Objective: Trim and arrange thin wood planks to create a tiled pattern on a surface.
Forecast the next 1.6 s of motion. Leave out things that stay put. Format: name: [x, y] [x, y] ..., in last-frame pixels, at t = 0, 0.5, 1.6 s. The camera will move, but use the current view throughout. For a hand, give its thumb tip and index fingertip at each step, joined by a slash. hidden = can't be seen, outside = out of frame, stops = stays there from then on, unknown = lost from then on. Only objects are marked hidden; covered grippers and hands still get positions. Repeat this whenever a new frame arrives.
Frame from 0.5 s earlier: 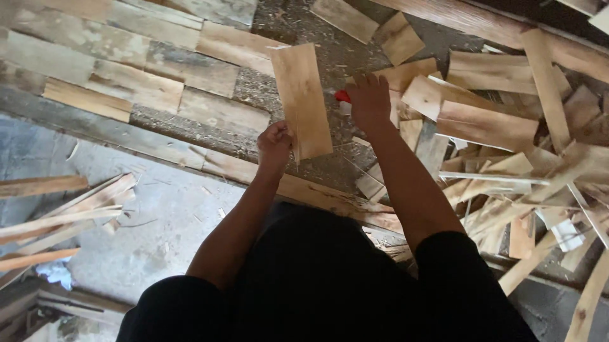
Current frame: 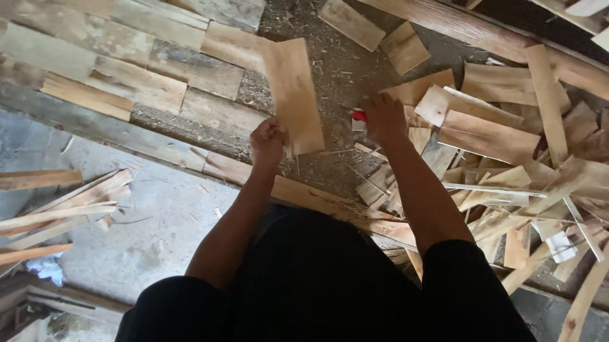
light tan rectangular wood plank: [294, 96] [272, 93] [363, 112]
red-handled cutter: [359, 116] [398, 135] [387, 157]
orange-brown wood offcut: [419, 88] hidden [426, 121]
left hand: [281, 131]/[283, 119] [266, 131]/[265, 118] [337, 136]/[343, 126]
right hand: [370, 123]/[365, 98] [396, 137]/[398, 129] [369, 160]/[372, 157]

